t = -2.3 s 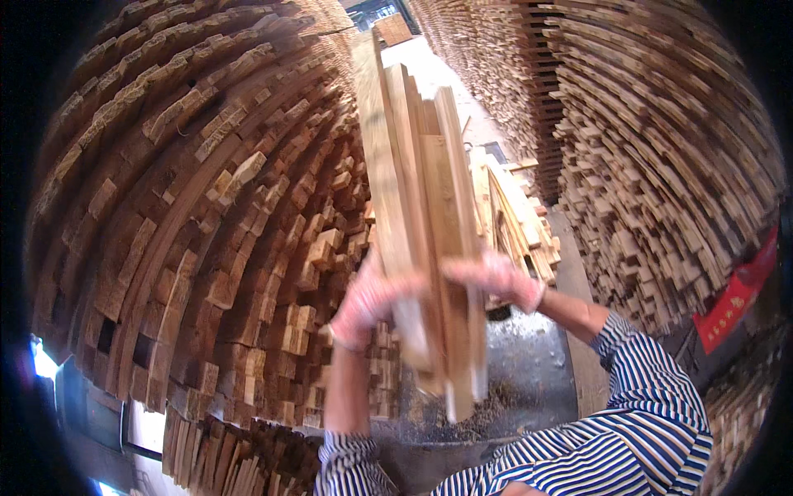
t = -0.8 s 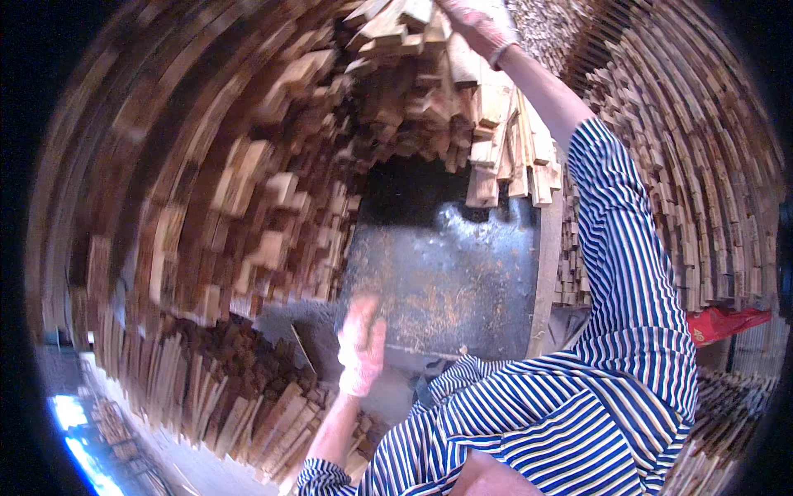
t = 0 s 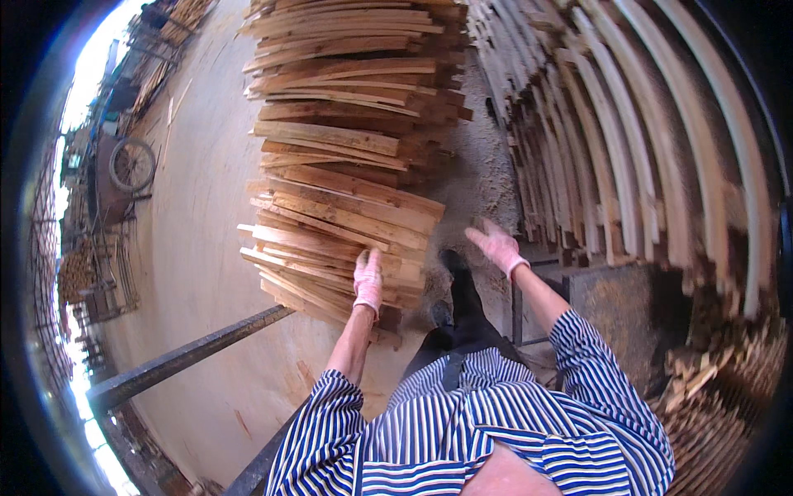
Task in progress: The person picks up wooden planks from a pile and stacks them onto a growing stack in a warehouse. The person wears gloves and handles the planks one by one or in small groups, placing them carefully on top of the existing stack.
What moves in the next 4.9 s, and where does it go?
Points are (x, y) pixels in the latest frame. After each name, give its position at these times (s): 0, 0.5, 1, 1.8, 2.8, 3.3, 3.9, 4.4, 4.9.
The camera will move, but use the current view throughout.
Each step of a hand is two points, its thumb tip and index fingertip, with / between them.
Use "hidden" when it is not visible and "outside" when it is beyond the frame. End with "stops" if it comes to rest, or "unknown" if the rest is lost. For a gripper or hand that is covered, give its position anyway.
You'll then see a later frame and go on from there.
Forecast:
thin wooden strip: (347, 213) (349, 211) (345, 217) (252, 61) (252, 61) (252, 61) (252, 61) (252, 61) hidden
bundle of wooden planks: (328, 139) (328, 139) (328, 139) (328, 139) (328, 139) (330, 145) (324, 164) (377, 209) (380, 181)
left hand: (375, 252)/(371, 249) (348, 229)/(353, 244) (341, 228)/(359, 233) (351, 278)/(365, 278) (347, 162)/(343, 169) (329, 142)/(349, 147) (326, 180)/(343, 180) (368, 227)/(382, 219) (438, 269)/(444, 231)
right hand: (467, 232)/(480, 219) (416, 223)/(409, 228) (392, 232)/(395, 229) (147, 151)/(155, 137) (432, 156)/(443, 147) (370, 158)/(391, 143) (345, 193)/(357, 157) (385, 233)/(395, 214) (456, 319)/(486, 247)

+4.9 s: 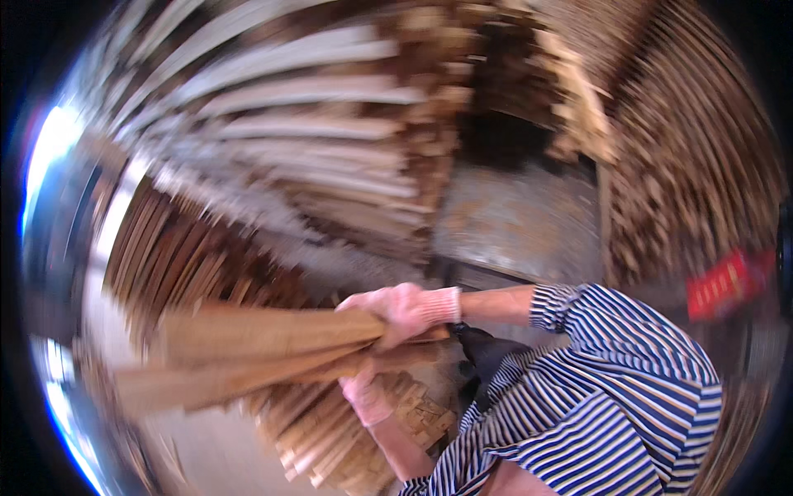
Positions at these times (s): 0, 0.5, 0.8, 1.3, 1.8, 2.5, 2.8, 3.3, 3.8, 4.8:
bundle of wooden planks: (285, 351) (439, 150) (487, 132) (573, 130) (593, 139) (592, 138) (601, 146) (593, 144) (515, 98) (525, 196)
left hand: (365, 346)/(352, 329) (493, 222)/(455, 196) (490, 196)/(471, 175) (577, 199)/(552, 171) (612, 184)/(577, 155) (616, 181)/(577, 154) (615, 180)/(577, 150) (611, 183)/(570, 154) (525, 171)/(552, 152) (536, 218)/(502, 214)
right hand: (379, 351)/(340, 310) (569, 218)/(550, 157) (595, 185)/(580, 125) (616, 196)/(602, 142) (593, 183)/(575, 155) (580, 188)/(572, 169) (583, 190)/(571, 165) (586, 188)/(570, 153) (572, 161)/(540, 117) (561, 149)/(538, 131)

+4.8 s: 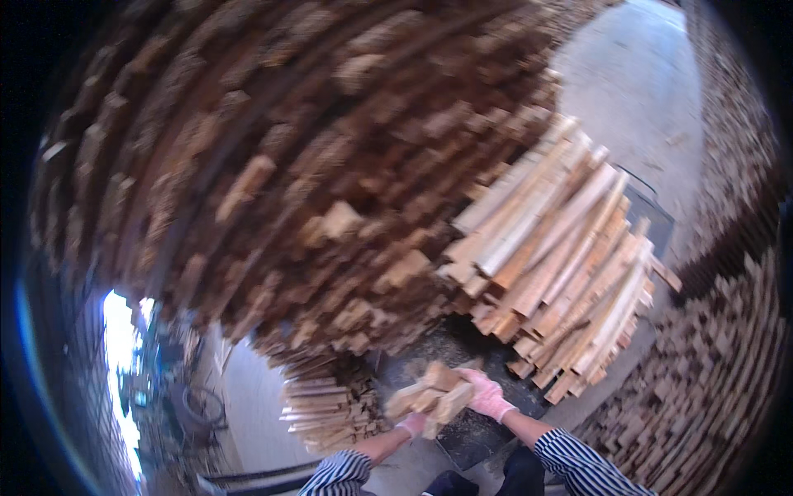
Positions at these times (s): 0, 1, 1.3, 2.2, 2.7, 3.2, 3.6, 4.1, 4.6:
bundle of wooden planks: (431, 397) (339, 42) hidden (142, 33) (164, 33) (160, 37) (164, 0) (201, 6) hidden
left hand: (428, 413)/(413, 395) (232, 266)/(289, 180) unknown
right hand: (455, 395)/(455, 370) (264, 188)/(345, 66) unknown

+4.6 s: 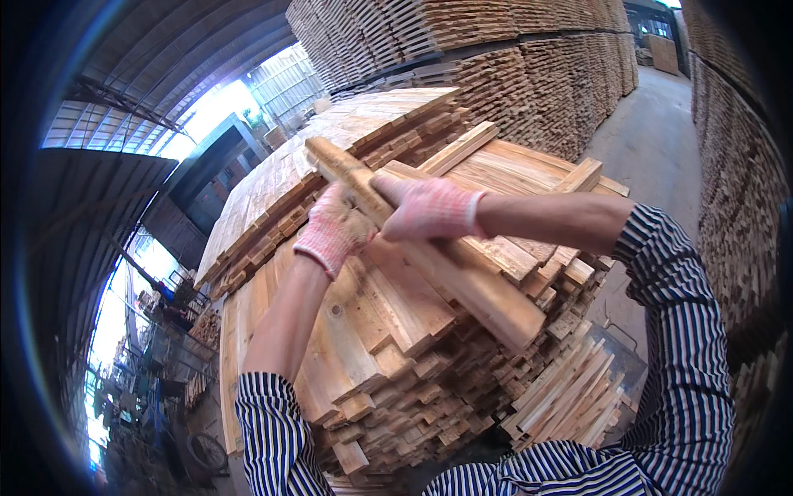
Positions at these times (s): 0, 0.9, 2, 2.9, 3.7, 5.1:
bundle of wooden planks: (421, 242) (455, 218) hidden hidden hidden (473, 204)
bundle of wooden planks: hidden (547, 385) (547, 385) (541, 389) (546, 414) (426, 244)
left hand: (337, 169)/(364, 175) (423, 231)/(396, 209) (514, 438)/(515, 427) (516, 416)/(501, 414) (537, 429)/(529, 427) (375, 248)/(425, 207)
right hand: (385, 240)/(371, 197) (448, 181)/(446, 169) (595, 282)/(606, 257) (534, 407)/(550, 410) (541, 428)/(533, 429) (454, 263)/(442, 158)

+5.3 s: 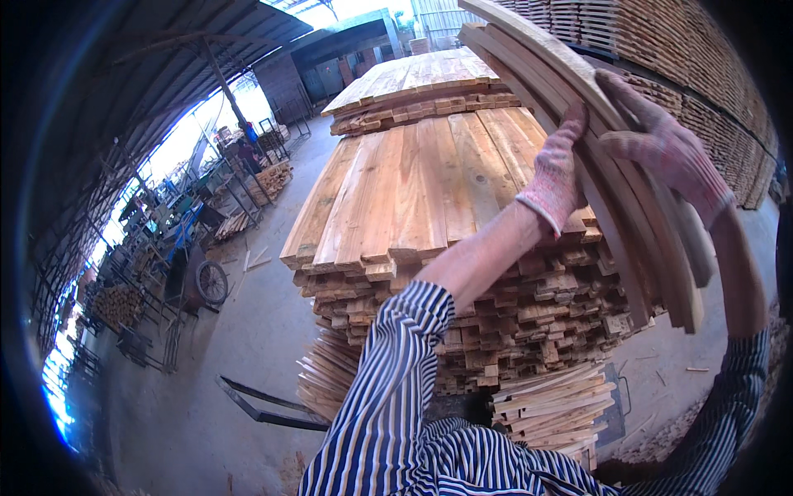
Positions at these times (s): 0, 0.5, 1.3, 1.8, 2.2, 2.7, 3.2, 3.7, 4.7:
bundle of wooden planks: (607, 155) (570, 190) (556, 201) (552, 205) (550, 211) (566, 178) (566, 177) (585, 184) (625, 174)
left hand: (551, 109)/(578, 111) (542, 117)/(547, 129) (544, 131)/(553, 143) (541, 136)/(552, 148) (539, 136)/(549, 146) (557, 122)/(570, 142) (554, 125)/(567, 144) (582, 138)/(583, 152) (615, 207)/(615, 169)
right hand: (590, 144)/(590, 84) (651, 164)/(646, 126) (622, 170)/(627, 167) (625, 183)/(620, 160) (590, 151)/(592, 153) (604, 150)/(597, 131) (581, 143)/(581, 141) (623, 167)/(618, 160) (628, 163)/(623, 161)

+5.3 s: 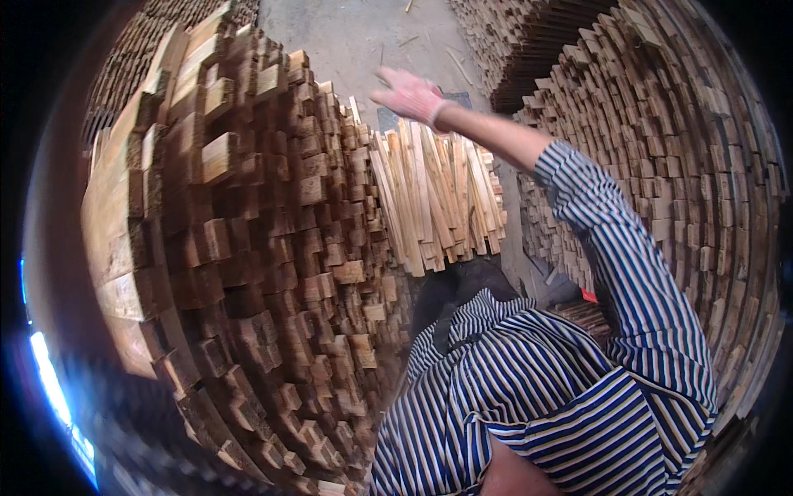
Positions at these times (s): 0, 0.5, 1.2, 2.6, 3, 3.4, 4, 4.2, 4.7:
bundle of pale wooden planks: (419, 192) (420, 186) (421, 192) (452, 215) (339, 61) (154, 346) (173, 337) (175, 340) (164, 356)
left hand: outside (400, 199)/(396, 211) (425, 216)/(419, 224) (449, 212)/(446, 213) (405, 128)/(349, 114) unknown
right hand: (373, 95)/(379, 72) (434, 209)/(449, 196) (425, 209)/(445, 198) (461, 214)/(452, 207) (416, 128)/(386, 68) (87, 182)/(70, 162) (97, 157)/(99, 148) (95, 162)/(101, 153) (76, 198)/(69, 177)

